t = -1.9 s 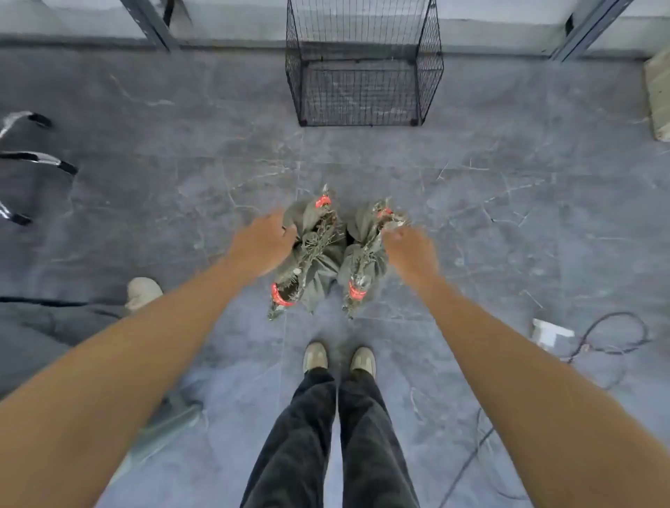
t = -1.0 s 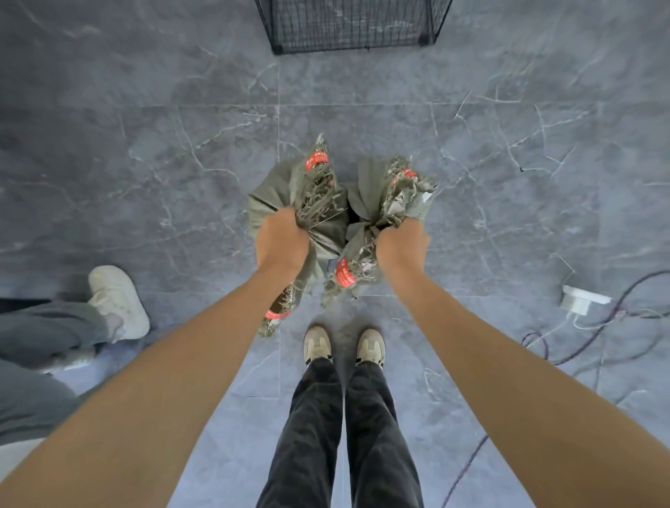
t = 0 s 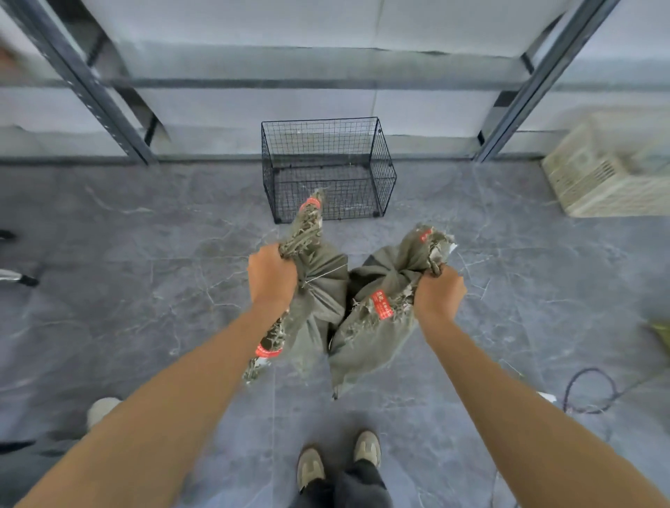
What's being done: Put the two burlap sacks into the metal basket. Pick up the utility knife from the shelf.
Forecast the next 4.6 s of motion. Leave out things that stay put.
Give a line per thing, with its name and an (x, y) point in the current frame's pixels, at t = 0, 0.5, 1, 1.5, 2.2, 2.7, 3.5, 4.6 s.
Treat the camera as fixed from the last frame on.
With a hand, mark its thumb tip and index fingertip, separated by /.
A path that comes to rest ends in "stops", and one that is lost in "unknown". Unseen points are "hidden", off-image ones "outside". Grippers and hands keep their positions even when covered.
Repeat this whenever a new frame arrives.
gray-green burlap sack: (312, 293) (332, 237) (342, 201) (328, 157) (312, 168) (315, 158) (329, 103) hidden
gray-green burlap sack: (380, 309) (404, 248) (417, 199) (392, 165) (373, 166) (375, 159) (398, 104) hidden
left hand: (277, 264)/(285, 271) (287, 210)/(298, 214) (298, 188)/(300, 191) (304, 161)/(297, 162) (322, 169)/(318, 175) (325, 158)/(317, 158) outside outside
right hand: (438, 281)/(427, 282) (448, 224)/(445, 218) (448, 195)/(440, 194) (419, 159)/(417, 158) (370, 161)/(369, 161) (378, 147)/(383, 153) outside outside

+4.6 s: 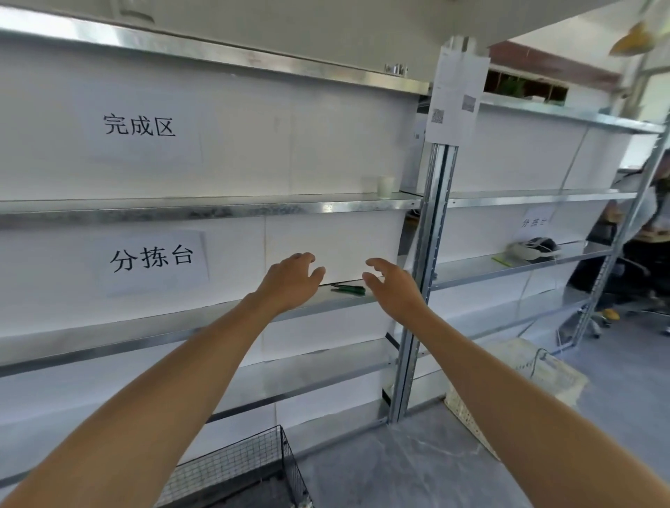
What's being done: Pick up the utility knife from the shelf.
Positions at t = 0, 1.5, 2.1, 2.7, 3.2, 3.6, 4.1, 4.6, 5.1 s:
green and black utility knife: (349, 289) (349, 289) (349, 289) (349, 289) (348, 288) (347, 276) (346, 272) (349, 270) (352, 263)
left hand: (322, 265)/(314, 255) (366, 259)/(353, 255) (337, 259)/(328, 258) (331, 278)/(321, 279) (328, 281)/(319, 283) (324, 273)/(315, 275) (322, 266)/(314, 268) stops
right hand: (366, 270)/(366, 258) (394, 256)/(390, 250) (364, 257)/(361, 255) (356, 282)/(354, 282) (356, 288)/(355, 287) (352, 281)/(347, 277) (350, 274)/(344, 275) (351, 268)/(350, 272) (353, 258)/(356, 265)

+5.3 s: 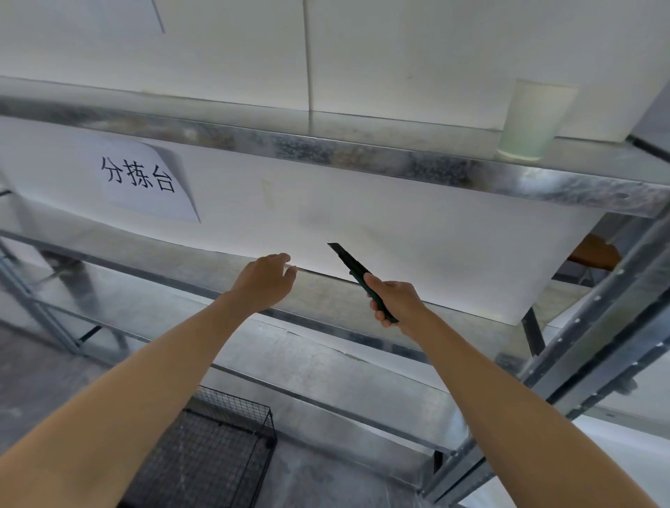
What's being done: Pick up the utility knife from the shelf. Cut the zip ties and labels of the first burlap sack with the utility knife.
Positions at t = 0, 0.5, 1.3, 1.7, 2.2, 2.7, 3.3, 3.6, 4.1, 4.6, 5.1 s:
green and black utility knife: (364, 283) (318, 290) outside hidden hidden hidden outside outside outside outside outside
left hand: (292, 265)/(288, 257) (228, 288)/(221, 280) outside unknown
right hand: (364, 275)/(368, 294) (318, 289)/(314, 292) outside unknown

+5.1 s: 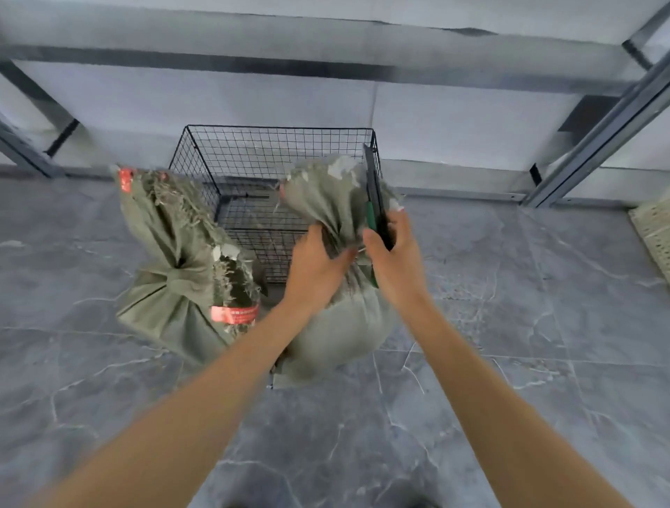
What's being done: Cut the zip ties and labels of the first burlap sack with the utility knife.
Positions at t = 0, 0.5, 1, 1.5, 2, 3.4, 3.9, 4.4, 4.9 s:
green and black utility knife: (376, 209) (353, 216) (375, 232) (377, 292) (384, 298) (371, 304) (377, 297) (373, 316) (372, 319)
left hand: (359, 242)/(341, 227) (356, 244)/(349, 231) (347, 240)/(341, 242) (346, 235)/(340, 239) (345, 235)/(340, 237) (332, 231)/(335, 240) (334, 231)/(335, 239) (331, 232)/(332, 240) (329, 233)/(331, 239)
right hand: (364, 228)/(374, 214) (348, 221)/(349, 211) (368, 240)/(370, 230) (372, 303)/(377, 297) (379, 310)/(384, 303) (356, 309)/(370, 320) (367, 309)/(383, 320) (357, 309)/(372, 329) (356, 305)/(358, 322)

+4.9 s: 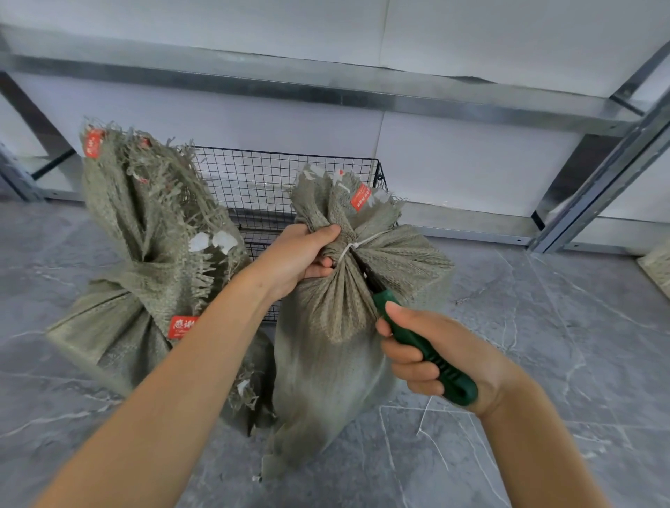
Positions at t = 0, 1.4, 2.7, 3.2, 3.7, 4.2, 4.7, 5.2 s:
gray-green burlap sack: (337, 325) (336, 305) (338, 317) (346, 325) (341, 324) (335, 319) (347, 311) (421, 330)
green and black utility knife: (406, 327) (361, 320) (389, 280) (392, 252) (398, 252) (425, 231) (520, 216) outside
white zip tie: (354, 245) (354, 245) (354, 245) (357, 253) (359, 262) (360, 236) (402, 206) (587, 208)
left hand: (341, 227)/(343, 235) (334, 212)/(334, 224) (325, 228)/(329, 246) (356, 231)/(357, 259) (366, 225)/(364, 220) (366, 212)/(362, 195) (371, 205)/(367, 186) (489, 238)/(494, 220)
right hand: (384, 306)/(385, 333) (329, 293)/(333, 323) (354, 266)/(349, 288) (362, 255)/(355, 273) (361, 255)/(358, 274) (376, 229)/(372, 253) (469, 188)/(472, 195) (627, 253)/(623, 255)

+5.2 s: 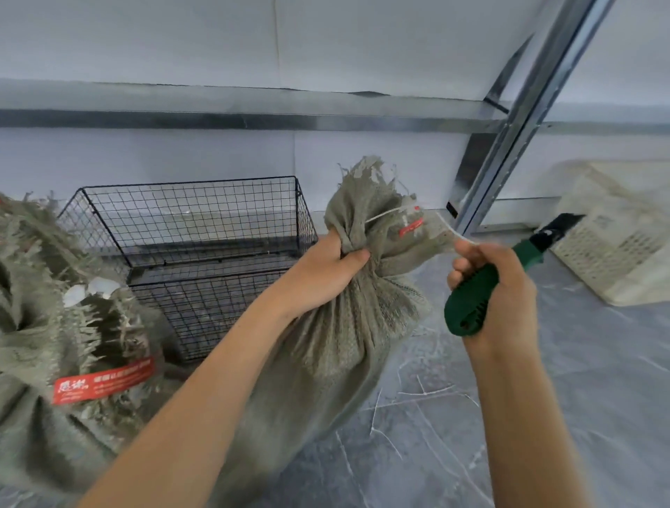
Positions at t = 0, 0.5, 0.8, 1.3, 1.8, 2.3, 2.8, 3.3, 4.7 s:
gray-green burlap sack: (330, 340) (415, 368) (449, 392) (453, 386) (409, 359) (337, 338) (330, 339) (324, 343) (273, 342)
green and black utility knife: (508, 272) (594, 369) (582, 467) (555, 446) (503, 309) (423, 255) (407, 236) (396, 245) (335, 244)
white zip tie: (424, 213) (569, 306) (559, 407) hidden hidden hidden hidden hidden hidden
left hand: (373, 244)/(378, 226) (489, 270)/(475, 273) (514, 294)/(501, 299) (510, 287)/(500, 295) (440, 249)/(435, 241) (361, 243)/(369, 234) (354, 252)/(376, 249) (344, 223)/(364, 212) (250, 218)/(218, 200)
right hand: (473, 241)/(473, 243) (573, 341)/(564, 330) (570, 444)/(558, 434) (537, 422)/(522, 416) (470, 295)/(471, 299) (387, 238)/(392, 243) (359, 232)/(369, 246) (350, 225)/(377, 237) (288, 234)/(303, 239)

